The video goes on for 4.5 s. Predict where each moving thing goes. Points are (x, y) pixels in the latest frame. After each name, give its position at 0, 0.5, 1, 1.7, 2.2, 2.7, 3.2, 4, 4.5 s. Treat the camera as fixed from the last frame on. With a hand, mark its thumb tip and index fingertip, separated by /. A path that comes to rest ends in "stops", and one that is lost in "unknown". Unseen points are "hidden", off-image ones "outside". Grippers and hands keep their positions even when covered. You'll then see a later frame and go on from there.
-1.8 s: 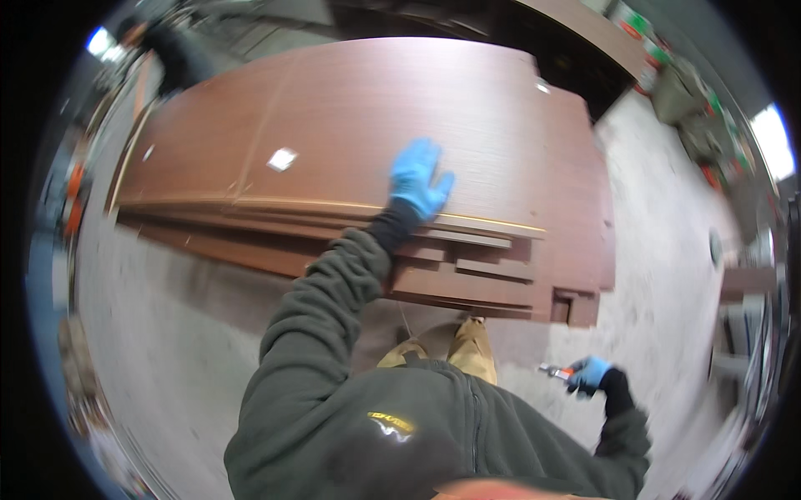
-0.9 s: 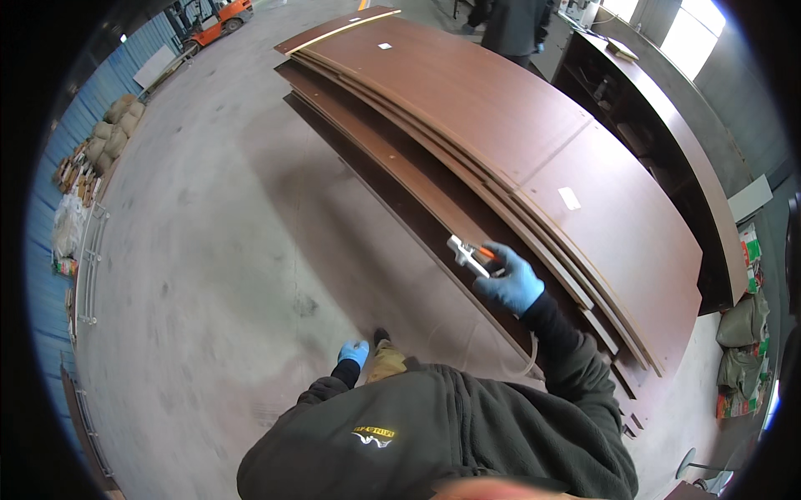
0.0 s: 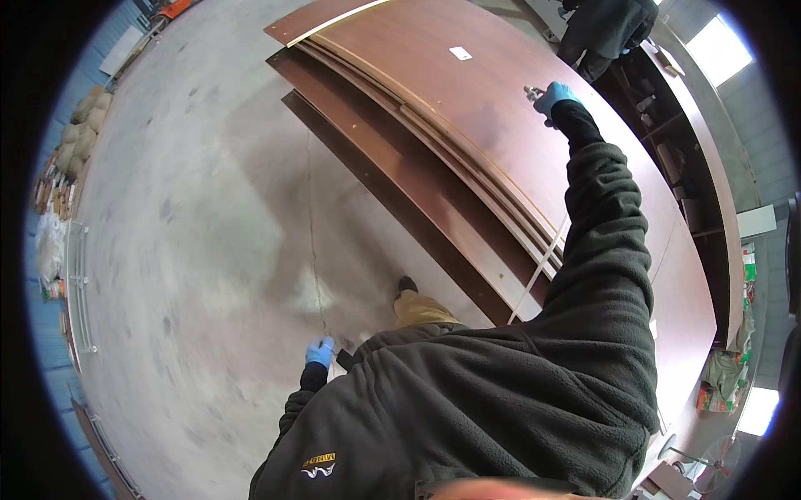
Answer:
air blow gun with orange trigger: (534, 95) (458, 90) (352, 39) (298, 21) (322, 10) (301, 67) (307, 86) stops
short brown wooden panel with white label: (322, 15) (322, 15) (357, 13) (340, 24) (347, 20) (350, 13) stops
left hand: (329, 337)/(329, 339) (291, 258)/(289, 266) (299, 42)/(301, 47) (305, 50)/(309, 52) (307, 52)/(312, 54) (304, 50)/(309, 52) (302, 50)/(309, 52) (297, 43)/(305, 48) (298, 44)/(307, 50)
right hand: (531, 99)/(544, 110) (469, 96)/(472, 101) (353, 41)/(359, 45) (302, 17)/(310, 19) (313, 16)/(327, 16) (283, 72)/(315, 71) (291, 90)/(323, 91) (291, 99)/(319, 100) (290, 96)/(317, 98)

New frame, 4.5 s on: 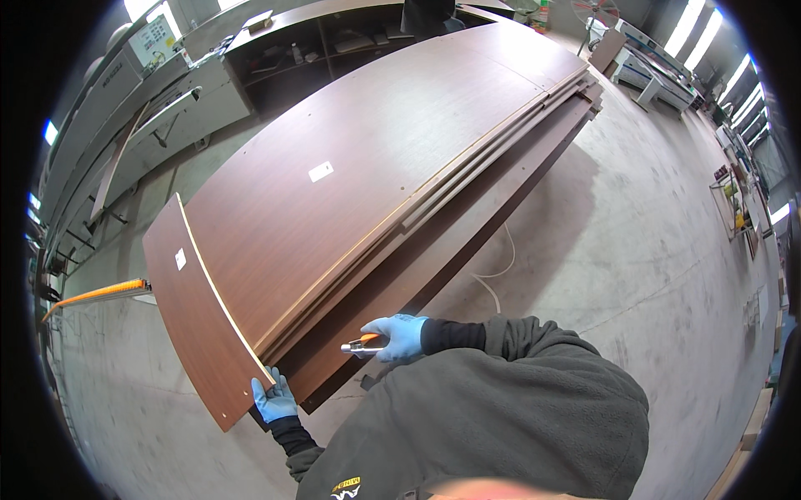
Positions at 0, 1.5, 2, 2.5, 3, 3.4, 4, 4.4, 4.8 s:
air blow gun with orange trigger: (364, 344) (366, 339) (371, 341) (369, 336) (298, 288) (231, 282) (292, 305) (290, 321) (290, 324)
short brown wooden panel with white label: (196, 315) (182, 326) (183, 334) (183, 336) (181, 344) (186, 354) (228, 341) (249, 297) (251, 294)
left hand: (253, 382)/(259, 371) (261, 377)/(266, 369) (262, 376)/(265, 368) (251, 380)/(254, 370) (248, 394)/(241, 381) (259, 414)/(246, 399) (253, 429)/(245, 398) (225, 393)/(228, 376) (222, 383)/(227, 380)
right hand: (381, 356)/(370, 331) (380, 349)/(370, 324) (386, 358)/(373, 322) (385, 351)/(373, 322) (304, 298)/(302, 300) (240, 292)/(243, 299) (295, 328)/(308, 329) (296, 340)/(305, 341) (290, 343)/(297, 343)

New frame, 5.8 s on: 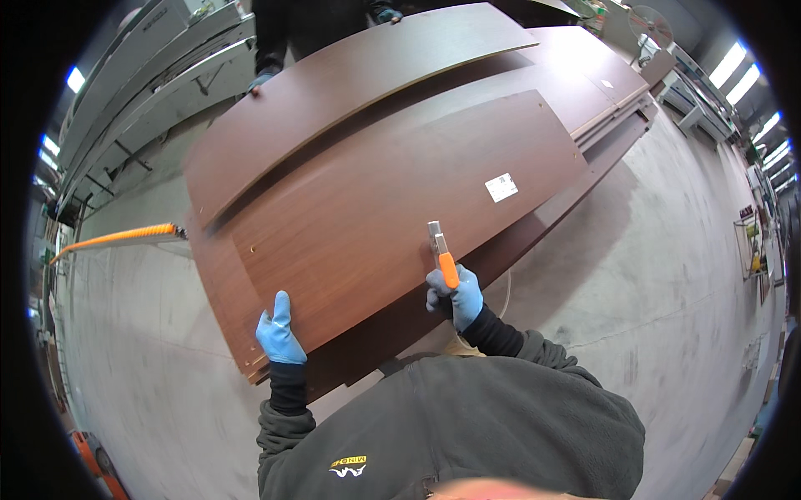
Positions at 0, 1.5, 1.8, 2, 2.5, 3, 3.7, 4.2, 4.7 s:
air blow gun with orange trigger: (443, 255) (624, 100) (620, 96) (618, 98) (551, 69) (521, 91) (562, 131) (579, 107) (568, 146)
short brown wooden panel with white label: (419, 212) (604, 91) (600, 86) (594, 90) (601, 81) stops
long brown wooden panel: (350, 85) (350, 85) (350, 85) (350, 85) (376, 112) (389, 128) (450, 158) (455, 163) (340, 249)
left hand: (281, 293)/(287, 299) (574, 92)/(570, 100) (578, 89)/(571, 104) (563, 94)/(561, 104) (403, 119)/(360, 119) (459, 147)/(405, 133) (508, 200)/(467, 179) (514, 189)/(485, 175) (541, 138)/(544, 137)
right hand: (435, 273)/(436, 279) (615, 106)/(616, 108) (613, 102)/(613, 103) (612, 105)/(612, 107) (558, 76)/(559, 79) (527, 96)/(528, 95) (567, 136)/(565, 126) (582, 121)/(582, 124) (582, 138)/(566, 165)

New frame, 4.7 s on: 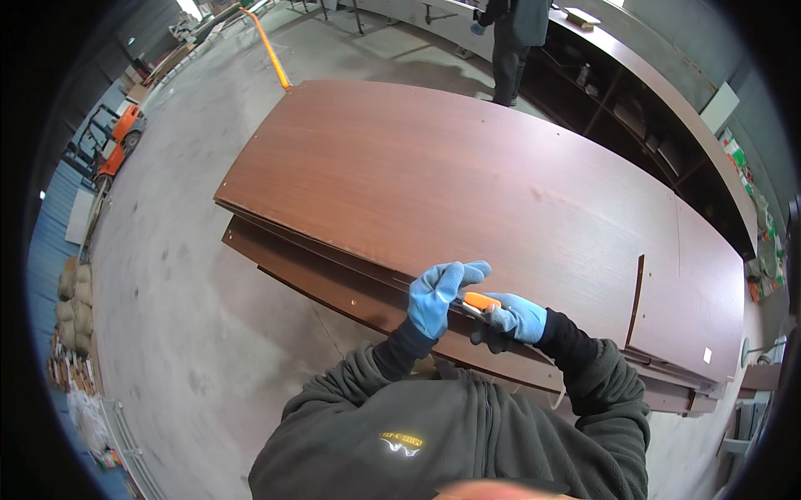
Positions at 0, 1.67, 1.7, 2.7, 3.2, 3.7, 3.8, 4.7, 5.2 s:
air blow gun with orange trigger: (477, 304) (293, 203) (292, 201) (278, 134) (461, 143) (496, 204) (503, 218) (563, 367) (647, 361)
left hand: (457, 266)/(474, 273) (300, 225)/(293, 236) (298, 222)/(288, 235) (307, 220)/(284, 235) (309, 222)/(286, 232) (306, 221)/(285, 231) (305, 220)/(284, 230) (497, 289)/(500, 251) (629, 337)/(644, 313)
right hand: (484, 310)/(466, 319) (285, 208)/(306, 204) (284, 206)/(305, 203) (278, 138)/(297, 133) (429, 113)/(450, 107) (387, 92)/(393, 89) (393, 105)/(405, 100) (578, 380)/(583, 379) (647, 370)/(649, 377)

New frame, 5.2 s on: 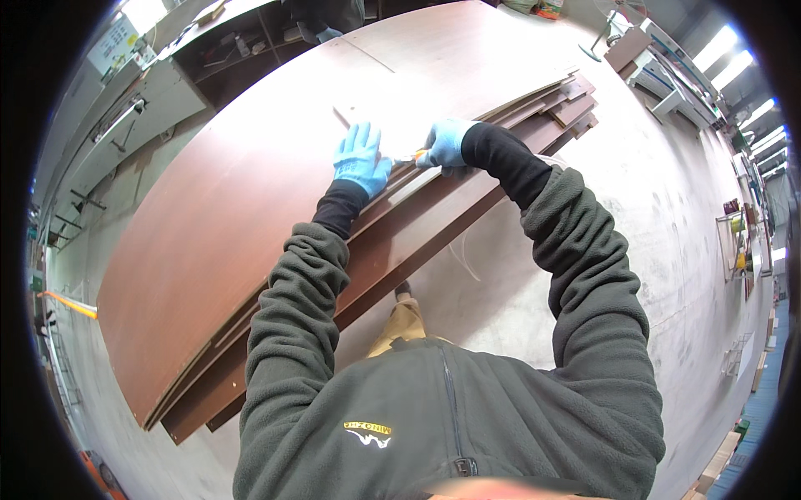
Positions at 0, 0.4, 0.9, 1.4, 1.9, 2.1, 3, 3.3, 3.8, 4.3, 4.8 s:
air blow gun with orange trigger: (414, 156) (542, 97) (610, 109) (632, 179) (635, 138) (639, 115) (570, 63) (537, 19) (579, 63) (619, 92) (625, 112)
left hand: (387, 162)/(376, 133) (398, 169)/(381, 142) (476, 126)/(462, 101) (578, 129)/(569, 108) (603, 119)/(595, 102) (602, 106)/(594, 91) (579, 94)/(564, 80) (579, 93)/(565, 82) (578, 92)/(565, 81) (611, 108)/(598, 99) (628, 144)/(615, 143)
right hand: (422, 160)/(441, 160) (544, 99)/(554, 106) (609, 110)/(612, 120) (635, 176)/(630, 187) (640, 139)/(635, 146) (644, 116)/(639, 122) (572, 61)/(574, 67) (539, 22)/(541, 27) (577, 54)/(572, 58) (620, 83)/(613, 91) (633, 115)/(626, 116)

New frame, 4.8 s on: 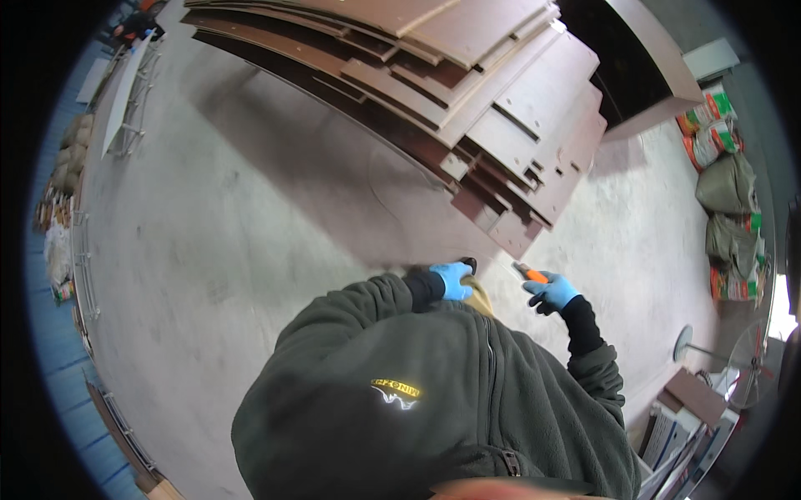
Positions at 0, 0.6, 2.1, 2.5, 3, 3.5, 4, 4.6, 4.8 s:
air blow gun with orange trigger: (531, 274) hidden (760, 217) (738, 171) (719, 134) (705, 103) (677, 72) (664, 38) (644, 39)
left hand: (470, 292)/(470, 272) (524, 318)/(518, 301) (651, 210)/(639, 207) (652, 195)/(642, 195) (642, 208)/(633, 212) (644, 178)/(635, 180) (596, 186)/(587, 194) (595, 91)/(575, 114) (570, 88)/(560, 110)
right hand: (527, 288)/(529, 285) (657, 469)/(655, 474) (756, 220)/(755, 221) (736, 176)/(735, 176) (721, 142)/(717, 138) (708, 110)/(705, 106) (681, 79)/(679, 75) (672, 34)/(660, 42) (648, 34)/(642, 43)

